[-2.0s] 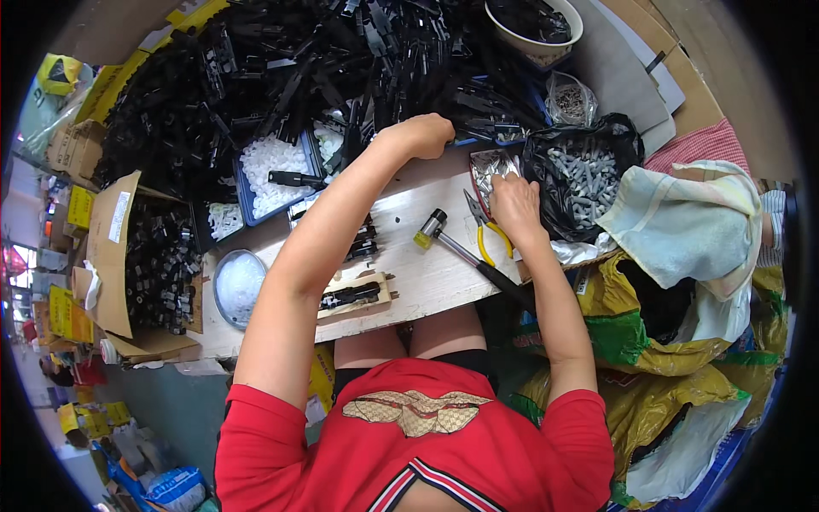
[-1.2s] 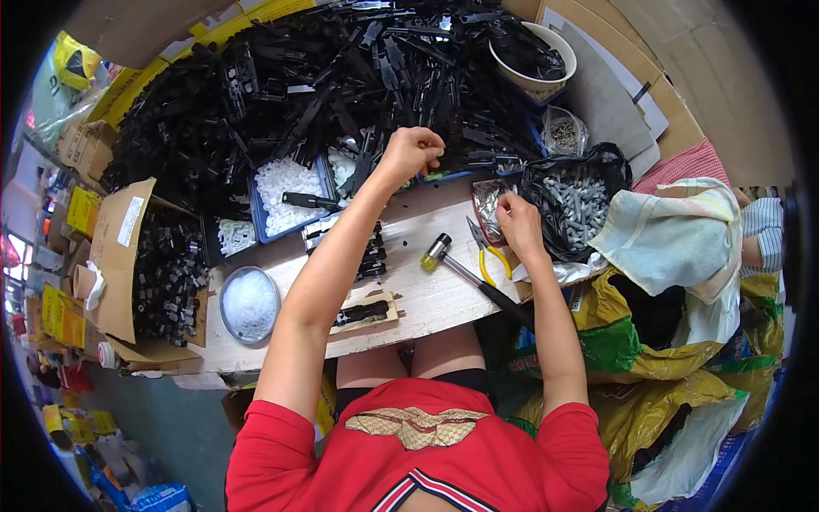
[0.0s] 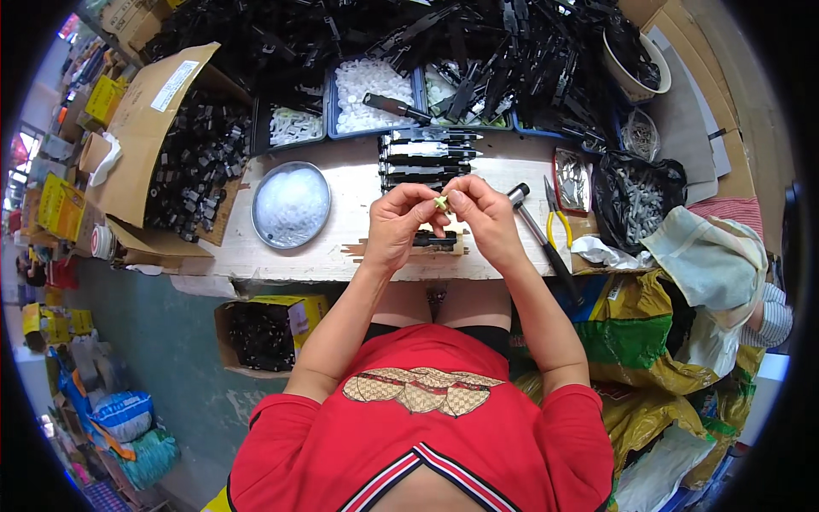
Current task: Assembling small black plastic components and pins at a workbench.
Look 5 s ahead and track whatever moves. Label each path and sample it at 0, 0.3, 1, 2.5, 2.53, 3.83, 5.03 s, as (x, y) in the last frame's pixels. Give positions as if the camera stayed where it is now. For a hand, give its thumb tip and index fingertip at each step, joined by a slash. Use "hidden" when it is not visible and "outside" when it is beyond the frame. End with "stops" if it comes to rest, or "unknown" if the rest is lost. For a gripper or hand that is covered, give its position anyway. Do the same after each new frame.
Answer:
small green plastic piece: (440, 202) (427, 205) (404, 243) stops
heap of black plastic parts: (480, 45) (480, 45) (480, 45) (483, 30) (486, 28) (489, 18) (489, 14)
left hand: (430, 204)/(435, 197) (418, 209)/(422, 202) (406, 248)/(404, 239) (499, 92)/(491, 75) (500, 91)/(491, 73) (503, 66)/(508, 61) (519, 66)/(545, 53)
right hand: (452, 194)/(444, 198) (438, 217)/(438, 211) (430, 244)/(430, 240) (528, 94)/(562, 83) (524, 91)/(562, 80) (526, 67)/(552, 38) (542, 6)/outside

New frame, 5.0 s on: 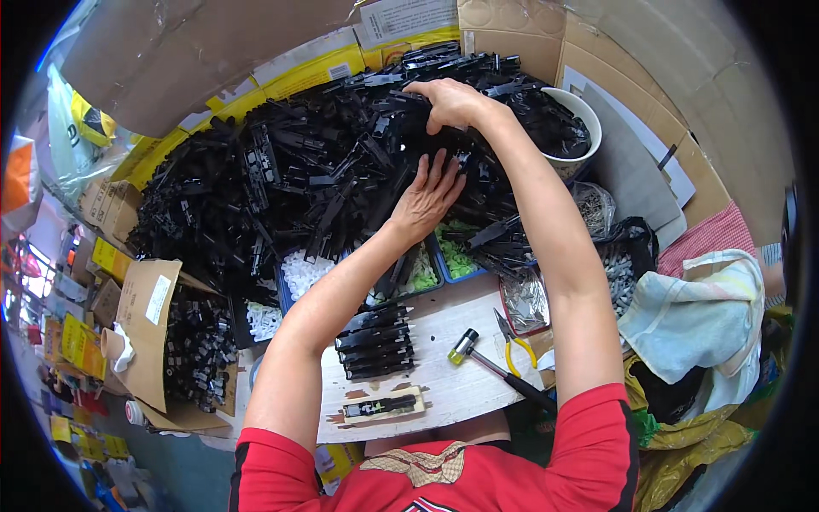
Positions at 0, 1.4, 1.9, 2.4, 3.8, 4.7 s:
left hand: (441, 201)/(461, 175) (437, 213)/(454, 154) (437, 203)/(452, 139) (437, 185)/(445, 122) (431, 175)/(447, 123) (426, 189)/(454, 125)
right hand: (437, 131)/(407, 90) (433, 130)/(434, 103) (478, 145)/(478, 127) (454, 163)/(457, 151) (457, 186)/(459, 175) (453, 190)/(445, 177)

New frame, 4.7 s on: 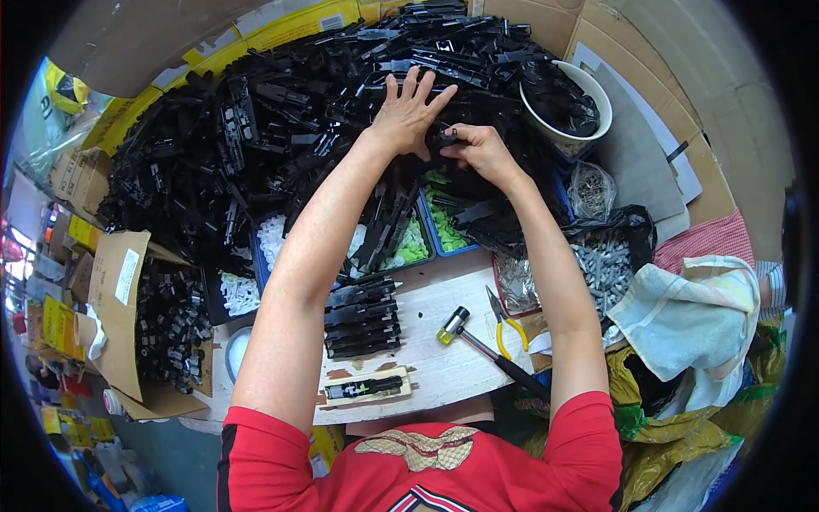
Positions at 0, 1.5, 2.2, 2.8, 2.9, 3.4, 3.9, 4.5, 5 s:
left hand: (420, 153)/(456, 87) (416, 153)/(436, 89) (415, 161)/(431, 100) (447, 164)/(436, 109) (442, 159)/(435, 110) (442, 163)/(440, 115) (432, 154)/(450, 124) (462, 145)/(467, 114) (453, 129)/(459, 114)
right hand: (451, 156)/(442, 142) (425, 146)/(427, 136) (493, 120)/(490, 103) (489, 165)/(491, 149) (492, 166)/(497, 151) (482, 175)/(495, 161) (510, 156)/(515, 143) (509, 150)/(514, 143) (527, 153)/(530, 144)

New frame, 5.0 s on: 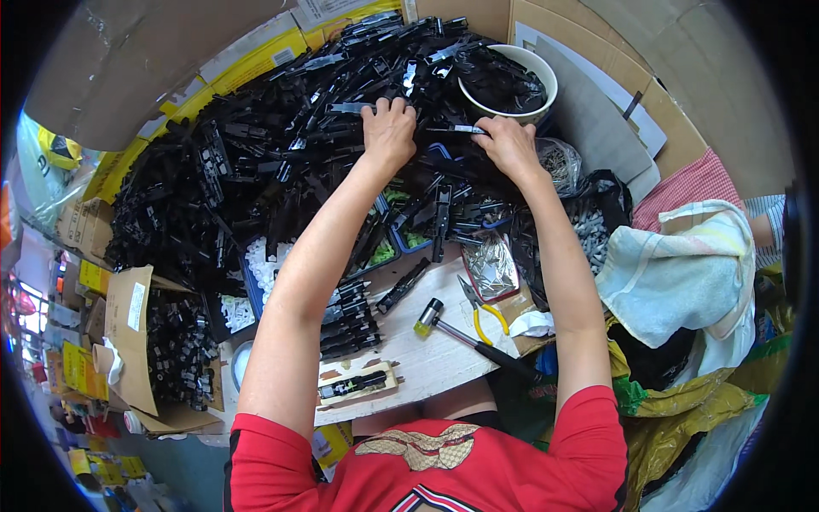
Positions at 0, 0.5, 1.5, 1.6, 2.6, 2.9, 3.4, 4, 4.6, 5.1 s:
heap of black plastic parts: (369, 102) (368, 103) (371, 107) (372, 106) (372, 103) (370, 105) (362, 108) (344, 112) stops
black part with metal strip: (458, 129) (443, 120) hidden hidden hidden hidden hidden hidden hidden hidden
left hand: (404, 133)/(408, 118) (402, 139)/(410, 119) (409, 137)/(413, 116) (409, 134)/(412, 118) (407, 148)/(411, 109) (408, 156)/(415, 111) (352, 155)/(347, 132) (306, 324)/(301, 316) (299, 360)/(296, 353) (292, 361)/(290, 354)
right hand: (478, 141)/(480, 132) (457, 128)/(456, 130) (425, 125)/(428, 123) (423, 125)/(426, 123) (415, 145)/(428, 150) (410, 137)/(422, 148) (421, 139)/(430, 140) (445, 221)/(452, 198) (443, 224)/(424, 181) (457, 215)/(431, 173)

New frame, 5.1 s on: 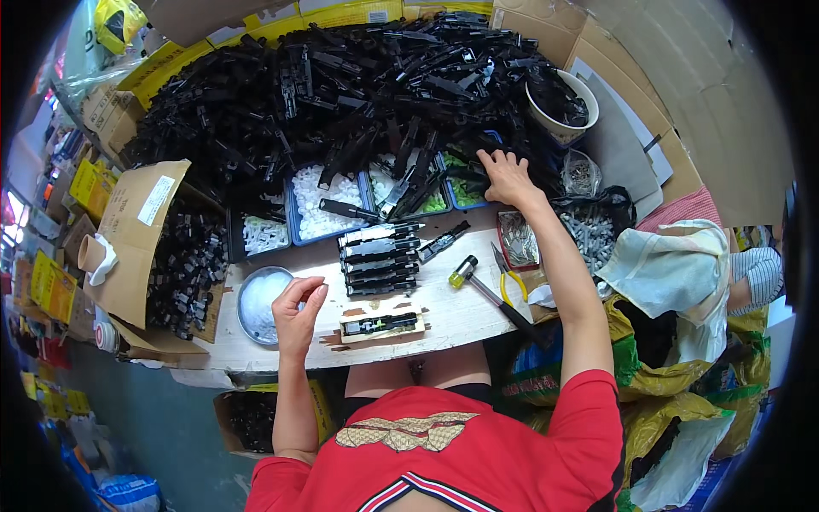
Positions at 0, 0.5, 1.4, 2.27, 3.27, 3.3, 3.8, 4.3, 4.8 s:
bunch of black plastic parts: (473, 174) (473, 173) (519, 160) hidden hidden hidden hidden hidden hidden
long black plastic part: hidden hidden hidden hidden hidden hidden (479, 152) (474, 155) (444, 120)
left hand: (325, 289)/(322, 282) (325, 288)/(322, 281) (312, 287)/(311, 281) (395, 201)/(394, 178) (427, 127)/(445, 90) (427, 128)/(444, 90) (416, 140)/(444, 90) (416, 132)/(442, 86) unknown
right hand: (494, 194)/(481, 154) (496, 191)/(479, 155) (542, 190)/(538, 158) (484, 118)/(483, 115) (481, 159)/(480, 157) (481, 160)/(480, 158) (486, 161)/(484, 155) (476, 145)/(482, 122) (435, 129)/(438, 116)

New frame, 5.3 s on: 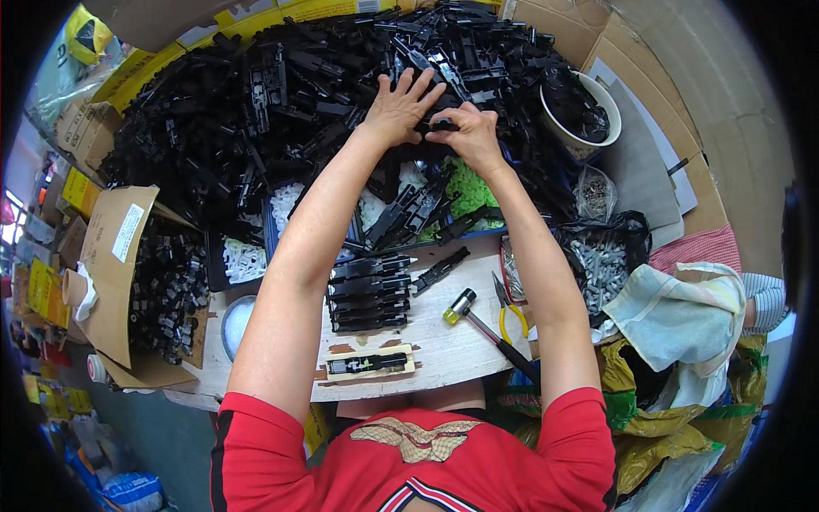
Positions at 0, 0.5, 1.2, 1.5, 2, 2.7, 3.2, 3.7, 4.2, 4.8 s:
heap of black plastic parts: (415, 82) (415, 82) (415, 83) (415, 83) (415, 84) (414, 82) (412, 81) (410, 80) (395, 81) (395, 81)
right hand: (430, 137)/(435, 124) (425, 143)/(431, 132) (426, 139)/(425, 118) (432, 119)/(432, 113) (442, 119)/(442, 118) (502, 116)/(504, 113) (480, 137)/(483, 136) (472, 140)/(471, 137) (491, 186)/(483, 179) (460, 215)/(456, 203)

